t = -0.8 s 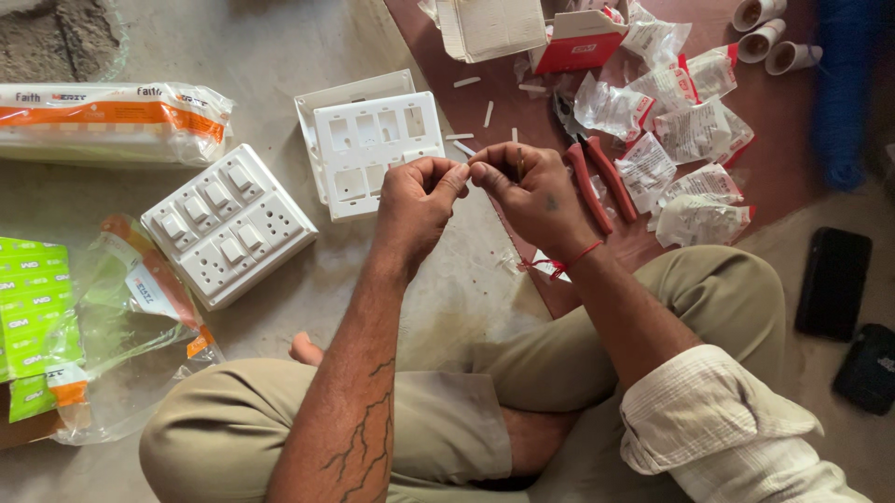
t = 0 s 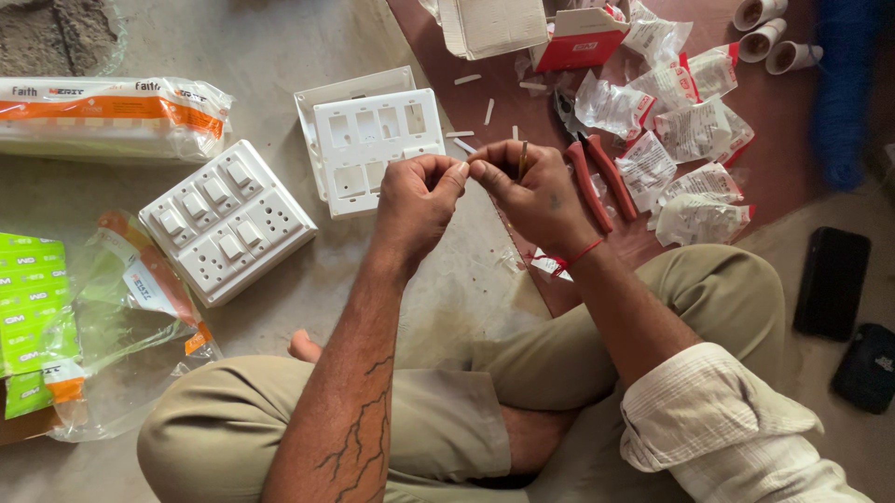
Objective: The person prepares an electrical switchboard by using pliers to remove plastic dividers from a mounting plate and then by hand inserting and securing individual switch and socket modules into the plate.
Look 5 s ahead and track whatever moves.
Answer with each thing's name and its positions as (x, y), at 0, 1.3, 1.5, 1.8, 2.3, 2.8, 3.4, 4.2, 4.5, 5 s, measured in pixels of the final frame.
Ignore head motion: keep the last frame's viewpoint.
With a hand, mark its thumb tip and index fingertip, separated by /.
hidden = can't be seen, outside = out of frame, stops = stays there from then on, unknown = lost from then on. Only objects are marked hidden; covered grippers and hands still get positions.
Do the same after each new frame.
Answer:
yellow tester screwdriver: (522, 165) (521, 191) (519, 191) (518, 191) (518, 191) (516, 183) (512, 173) (510, 175) (504, 183) (499, 183)
left hand: (464, 167)/(468, 181) (462, 165)/(466, 177) (462, 164)/(466, 174) (463, 164)/(467, 175) (461, 165)/(465, 175) (447, 160)/(455, 184) (452, 151)/(458, 175) (448, 149)/(455, 178) (441, 144)/(445, 182) (429, 179)/(421, 180)
right hand: (475, 171)/(471, 171) (484, 169)/(478, 153) (480, 168)/(472, 163) (485, 163)/(475, 166) (476, 167)/(474, 156) (468, 171)/(462, 168) (468, 166)/(461, 161) (466, 167)/(463, 165) (467, 169)/(468, 169) (466, 180)/(468, 187)

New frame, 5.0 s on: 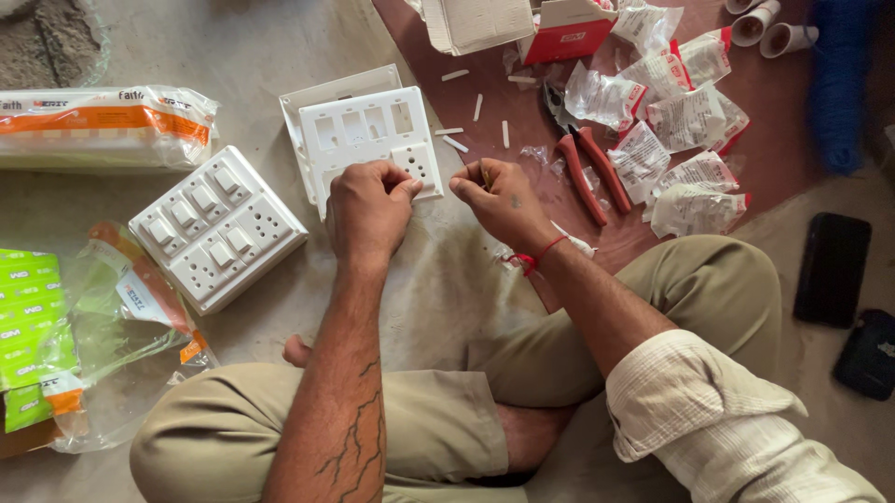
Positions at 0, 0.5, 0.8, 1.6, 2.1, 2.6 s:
white switch mounting plate with socket: (369, 151) (369, 151) (369, 151) (368, 148) (389, 144) (427, 122)
yellow tester screwdriver: (487, 182) (484, 182) (482, 182) (480, 229) (485, 212) (501, 194)
left hand: (416, 181)/(407, 182) (416, 179)/(410, 182) (420, 178)/(410, 183) (379, 200)/(372, 176) (420, 187)/(430, 146) (465, 184)/(456, 131)
right hand: (453, 181)/(456, 187) (453, 183)/(455, 189) (451, 182)/(454, 189) (441, 184)/(442, 189) (460, 161)/(455, 166) (507, 120)/(491, 120)

